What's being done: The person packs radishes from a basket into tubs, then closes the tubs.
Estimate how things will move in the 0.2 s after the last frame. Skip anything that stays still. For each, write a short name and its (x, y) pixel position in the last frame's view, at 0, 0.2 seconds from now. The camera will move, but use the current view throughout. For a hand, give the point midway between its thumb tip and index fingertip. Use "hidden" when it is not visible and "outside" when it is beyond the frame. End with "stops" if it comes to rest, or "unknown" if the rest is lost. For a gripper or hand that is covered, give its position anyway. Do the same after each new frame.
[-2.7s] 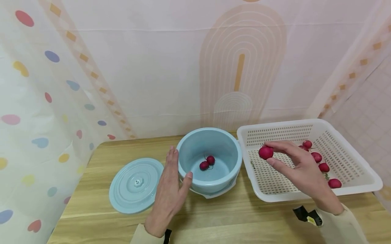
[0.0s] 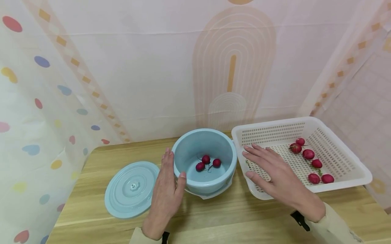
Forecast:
right hand: (235, 162) (245, 158)

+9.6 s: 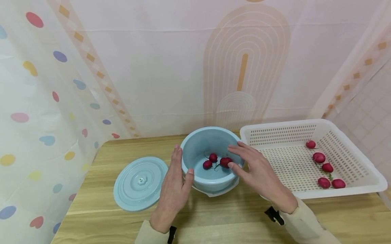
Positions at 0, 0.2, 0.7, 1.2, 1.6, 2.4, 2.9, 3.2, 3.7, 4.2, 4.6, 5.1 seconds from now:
large red radish with stem: (226, 163) (199, 176) stops
red radish: (324, 182) (324, 182) (324, 182) (324, 182) (324, 182) (324, 182) (324, 182) (324, 182) (324, 182) (323, 177) (321, 169) (318, 161)
right hand: (219, 157) (224, 157) (257, 158) (287, 157) (300, 161) (311, 168) (310, 173) (309, 176) (310, 180) (310, 176) (309, 168) (306, 160)

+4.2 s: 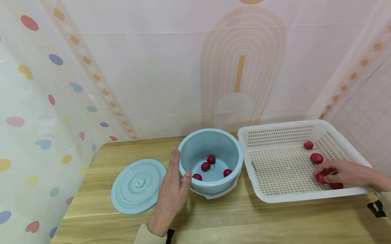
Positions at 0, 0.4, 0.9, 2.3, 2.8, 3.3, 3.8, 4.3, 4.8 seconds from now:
red radish: (321, 178) (319, 170) (316, 162) (282, 154) (269, 152) (249, 154) (233, 157) (230, 158) hidden
right hand: (308, 177) (307, 169) (304, 161) (274, 157) (261, 154) (241, 157) (225, 160) stops

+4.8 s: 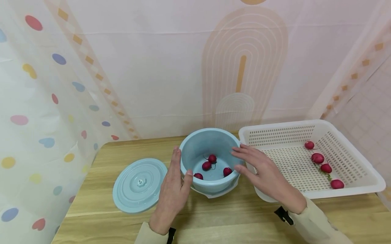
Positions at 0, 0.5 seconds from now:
right hand: (224, 160) (250, 155)

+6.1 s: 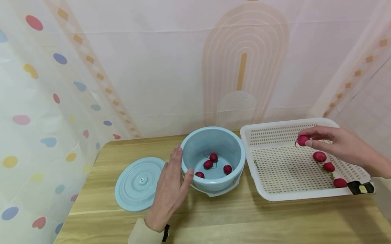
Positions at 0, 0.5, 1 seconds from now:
small red radish with thin root: (303, 140) (297, 143) (286, 147)
right hand: (292, 139) (287, 142) (276, 147)

